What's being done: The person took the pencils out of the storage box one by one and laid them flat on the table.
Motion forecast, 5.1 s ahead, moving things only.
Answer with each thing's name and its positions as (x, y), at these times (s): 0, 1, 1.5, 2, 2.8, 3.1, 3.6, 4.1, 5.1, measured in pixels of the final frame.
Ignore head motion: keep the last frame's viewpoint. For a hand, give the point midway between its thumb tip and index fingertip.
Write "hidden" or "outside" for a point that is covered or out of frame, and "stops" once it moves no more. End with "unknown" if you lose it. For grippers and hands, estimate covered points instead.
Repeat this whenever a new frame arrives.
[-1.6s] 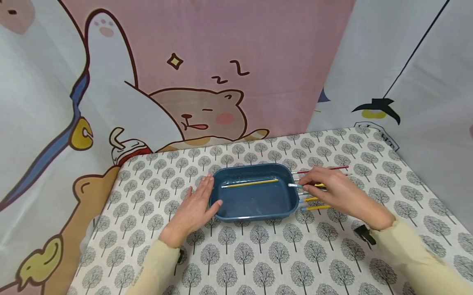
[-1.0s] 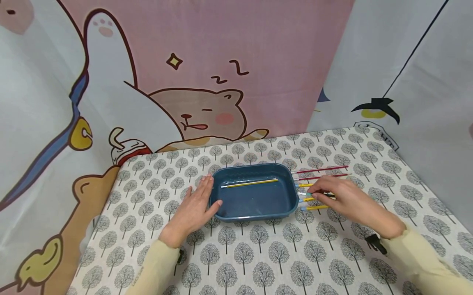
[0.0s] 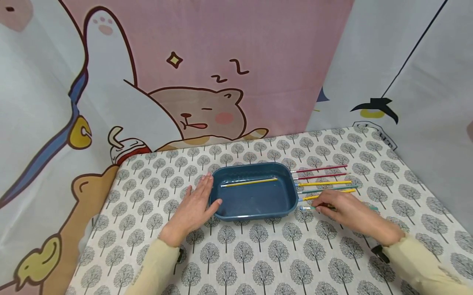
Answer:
right hand: (320, 210) (319, 214) (319, 215) (319, 216) (319, 217) (319, 217) (319, 217) (319, 216) (316, 188)

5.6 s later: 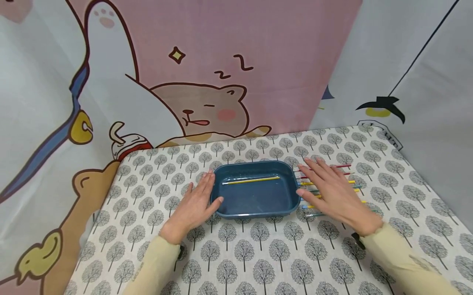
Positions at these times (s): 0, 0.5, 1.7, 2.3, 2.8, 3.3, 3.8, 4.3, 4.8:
right hand: (305, 179) (283, 176) (236, 176) (230, 179) (231, 178) (233, 183) (235, 186) (236, 188) (238, 190)

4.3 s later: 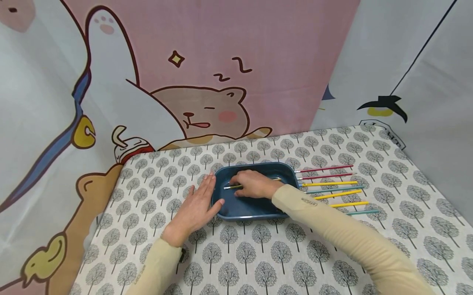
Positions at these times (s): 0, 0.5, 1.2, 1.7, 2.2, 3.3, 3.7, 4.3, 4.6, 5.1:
yellow pencil with eraser: (253, 184) (255, 185) (256, 187) (256, 187) (253, 184) (257, 177) (260, 175) (270, 177) (278, 180) (299, 186)
right hand: (237, 190) (239, 192) (241, 194) (241, 194) (237, 189) (238, 176) (240, 174) (250, 175) (258, 178) (276, 184)

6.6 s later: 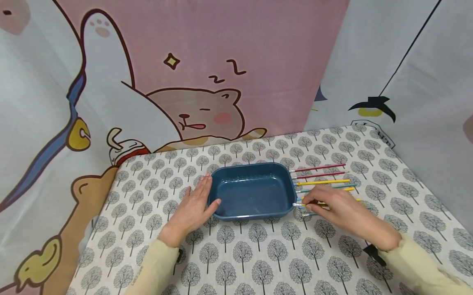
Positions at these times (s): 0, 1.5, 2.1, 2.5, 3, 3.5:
yellow pencil with eraser: (333, 206) (341, 217) stops
right hand: (310, 207) (319, 222) stops

